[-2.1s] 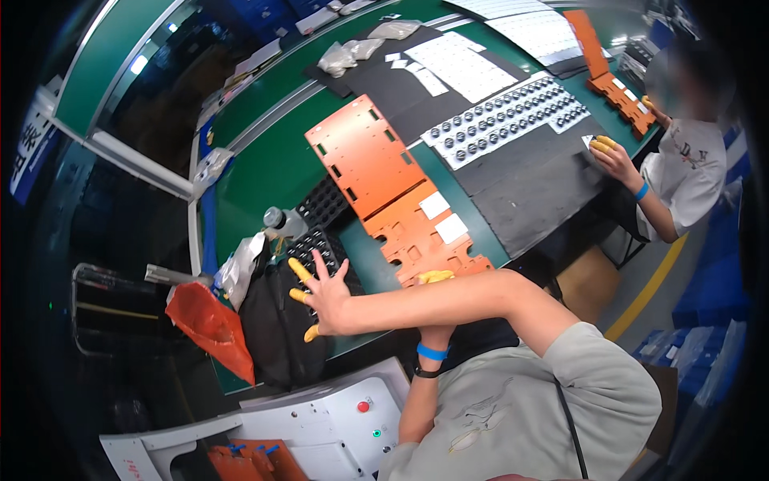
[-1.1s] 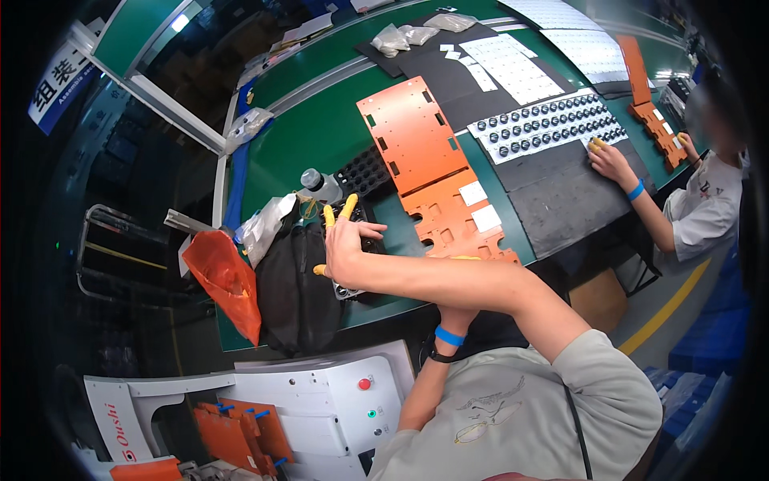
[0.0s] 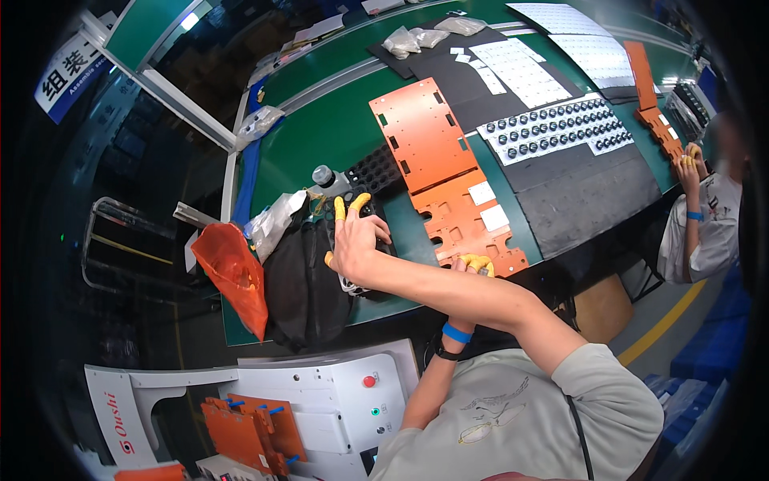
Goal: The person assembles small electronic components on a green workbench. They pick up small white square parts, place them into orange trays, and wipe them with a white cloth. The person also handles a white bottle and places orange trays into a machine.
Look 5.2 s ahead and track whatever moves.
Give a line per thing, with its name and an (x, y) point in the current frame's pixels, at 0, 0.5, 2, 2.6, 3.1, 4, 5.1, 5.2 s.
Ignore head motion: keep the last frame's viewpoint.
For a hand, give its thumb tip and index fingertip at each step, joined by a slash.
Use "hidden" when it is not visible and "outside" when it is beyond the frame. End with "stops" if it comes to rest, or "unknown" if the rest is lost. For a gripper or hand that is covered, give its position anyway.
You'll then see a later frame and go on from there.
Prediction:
black perforated tray cover: (361, 243) (352, 183) (345, 161) (349, 168) (356, 170) (367, 169) (349, 173) (350, 171)
stack of white square boards: (481, 271) (484, 282) (489, 284) (487, 283) (489, 281) (485, 279) hidden hidden
left hand: (488, 275)/(481, 261) (488, 275)/(483, 267) (495, 274)/(488, 267) (493, 273)/(488, 265) (493, 272)/(487, 266) (496, 271)/(496, 260) (319, 191)/(319, 192) (321, 186)/(320, 188)
right hand: (332, 257)/(352, 214) (343, 214)/(362, 153) (369, 172)/(345, 147) (371, 173)/(346, 148) (382, 173)/(349, 149) (394, 167)/(363, 148) (379, 180)/(327, 154) (379, 178)/(330, 148)

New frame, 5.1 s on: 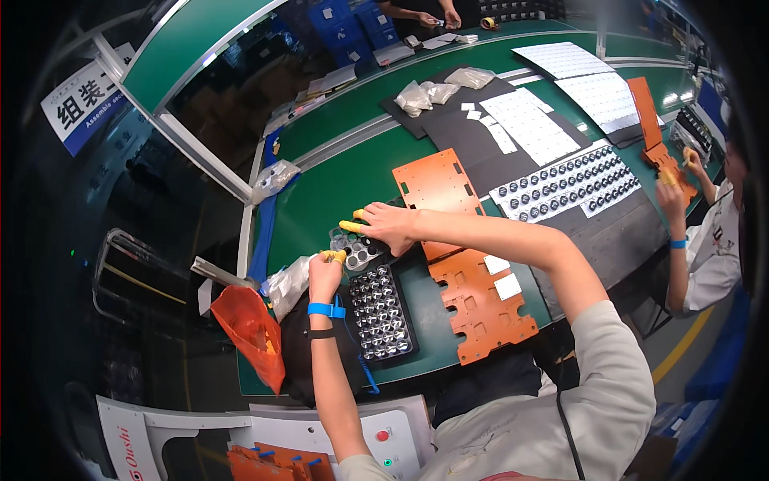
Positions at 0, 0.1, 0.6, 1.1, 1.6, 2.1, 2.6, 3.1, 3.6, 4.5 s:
black perforated tray cover: (367, 240) (367, 238) (364, 225) (364, 228) (356, 228) (384, 226) (383, 231) (387, 236) stops
orange hinged fixture lid: (439, 197) (439, 197) (443, 210) (441, 203) (447, 215) (448, 223) (450, 225) (451, 222) (442, 204) (442, 203)
stack of white square boards: hidden hidden hidden hidden (329, 263) (369, 252) (350, 274) (320, 307) (272, 361) (348, 401)
left hand: (336, 255)/(337, 255) (339, 251)/(337, 252) (334, 250)/(333, 253) (332, 250)/(333, 255) (315, 240)/(323, 234) (354, 232)/(363, 233) (356, 241)/(348, 245) (357, 244)/(348, 245) (277, 336)/(285, 315) (334, 428)/(339, 369)
right hand: (395, 248)/(345, 222) (396, 246)/(347, 216) (416, 167)/(428, 158) (414, 153)/(426, 150) (437, 168)/(447, 159) (446, 183)/(455, 171) (443, 186)/(454, 174) (439, 179)/(450, 170) (418, 153)/(422, 148) (422, 157)/(419, 149)

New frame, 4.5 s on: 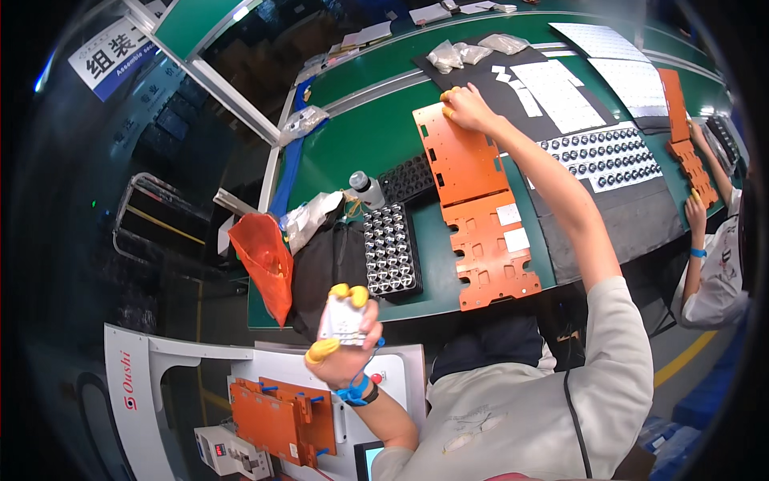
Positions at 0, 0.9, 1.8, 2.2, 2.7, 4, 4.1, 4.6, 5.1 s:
stack of white square boards: (342, 320) (402, 344) (399, 330) (407, 329) (421, 321) (469, 299) (465, 300) (449, 307) (446, 303)
white square board: hidden (402, 330) (417, 320) (423, 317) (435, 303) (535, 252) (532, 260) (525, 268) (525, 268)
round black and silver knob: hidden hidden (422, 319) (427, 315) (443, 299) (534, 256) hidden hidden hidden
left hand: (324, 346)/(339, 287) (384, 331)/(400, 310) (411, 329)/(406, 294) (432, 325)/(412, 292) (448, 308)/(429, 284) (484, 287)/(470, 269) (481, 289)/(467, 272) (461, 291)/(452, 277) (457, 298)/(448, 279)
right hand: (447, 108)/(446, 101) (411, 288)/(422, 273) (435, 322)/(423, 304) (437, 321)/(421, 300) (452, 305)/(446, 288) (539, 251)/(548, 255) (537, 258)/(547, 265) (529, 265)/(543, 277) (530, 267)/(547, 276)

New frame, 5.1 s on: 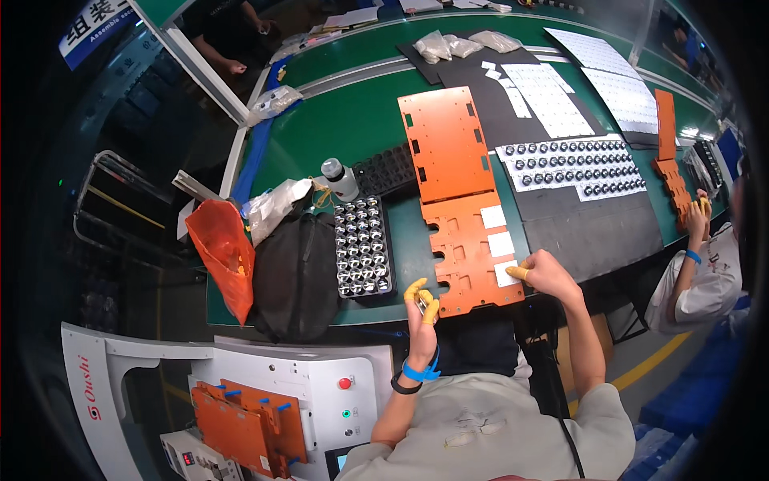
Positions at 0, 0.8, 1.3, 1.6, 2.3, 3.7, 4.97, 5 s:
stack of white square boards: (422, 307) (426, 322) (422, 328) (403, 333) (327, 343) (363, 331) (410, 321) (411, 320)
white square board: hidden hidden (429, 304) (411, 313) (315, 317) (374, 301) (432, 304) (433, 303)
round black and silver knob: hidden hidden hidden hidden hidden (381, 298) (432, 297) (432, 296)
left hand: (434, 301)/(424, 281) (413, 306)/(431, 295) (410, 305)/(433, 295) (390, 310)/(416, 299) (298, 327)/(313, 296) (391, 317)/(361, 279) (437, 311)/(423, 283) (435, 308)/(423, 282)
right hand: (511, 272)/(527, 282) (437, 339)/(416, 292) (427, 322)/(415, 289) (407, 330)/(392, 293) (401, 279)/(405, 269) (392, 308)/(379, 284) (450, 313)/(440, 288) (452, 313)/(440, 287)

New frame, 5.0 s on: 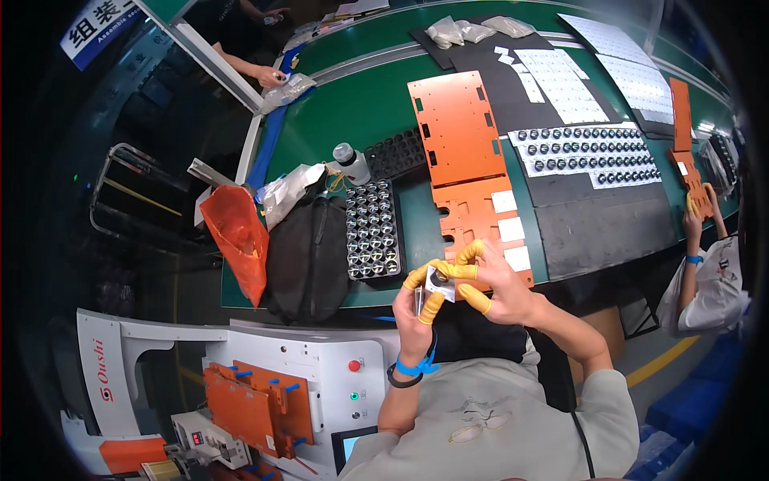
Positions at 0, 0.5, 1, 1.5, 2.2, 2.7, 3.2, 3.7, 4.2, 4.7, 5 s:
stack of white square boards: (418, 302) (440, 297) (432, 294) hidden hidden hidden hidden hidden (432, 303) (405, 309) (400, 316)
white square board: (440, 285) (463, 285) (449, 276) (456, 270) stops
round black and silver knob: (440, 278) (467, 278) hidden hidden hidden hidden hidden hidden hidden hidden hidden
white cloth: (306, 176) (306, 176) (306, 176) (306, 176) (297, 178) (286, 146) (346, 150) (351, 156) stops
left hand: (442, 291)/(432, 264) (464, 284)/(463, 268) (444, 278)/(434, 283) (452, 274)/(444, 273) (452, 280)/(448, 281) (460, 271)/(449, 277) (462, 271)/(450, 275) (461, 270)/(449, 274) (450, 292)/(444, 286) (404, 303)/(421, 281) (396, 303)/(413, 285)
right hand: (459, 296)/(447, 269) (469, 289)/(465, 264) (514, 257)/(513, 229) (440, 226)/(432, 200) (309, 179)/(309, 174) (284, 124)/(282, 122) (356, 127)/(354, 122) (388, 153)/(389, 149) (452, 207)/(459, 192) (429, 238)/(430, 228) (400, 245)/(408, 232)

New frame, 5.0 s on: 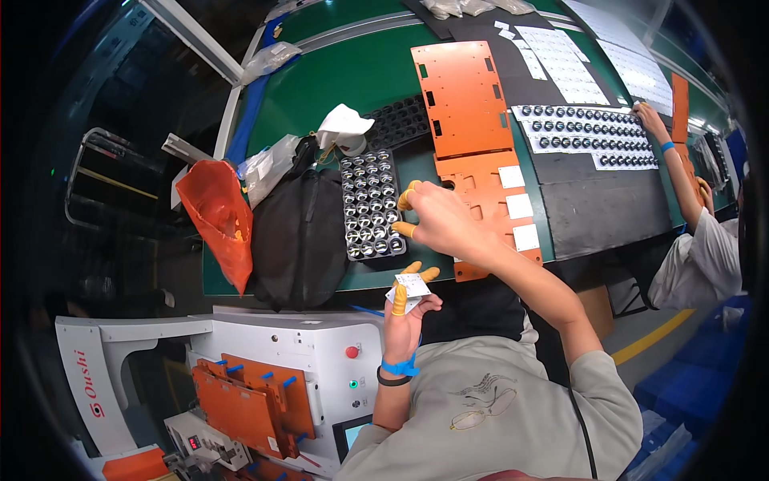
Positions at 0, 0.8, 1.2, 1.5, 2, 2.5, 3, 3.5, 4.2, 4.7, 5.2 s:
stack of white square boards: (402, 299) (382, 317) (385, 309) (389, 302) (397, 300) (401, 297) (434, 285) (422, 278) hidden hidden hidden
white square board: (413, 285) (400, 303) (407, 295) (409, 288) (418, 287) (425, 285) (457, 269) (448, 259) (454, 213) hidden hidden
round black and silver knob: hidden (406, 294) (410, 287) (413, 283) (422, 284) (428, 281) (455, 261) hidden hidden hidden hidden
left hand: (399, 286)/(414, 265) (419, 324)/(383, 274) (432, 314)/(390, 267) (432, 302)/(400, 263) (440, 301)/(412, 260) (444, 302)/(419, 258) (464, 279)/(452, 254) (442, 259)/(437, 256) (444, 221)/(438, 224) (455, 222)/(438, 225) (422, 289)/(430, 277)
right hand: (402, 222)/(410, 209) (418, 306)/(404, 284) (424, 300)/(412, 275) (426, 294)/(419, 275) (436, 290)/(430, 274) (445, 290)/(435, 273) (458, 277)/(456, 247) (474, 268)/(466, 238) (491, 274)/(490, 246) (448, 240)/(447, 217) (392, 210)/(404, 195)

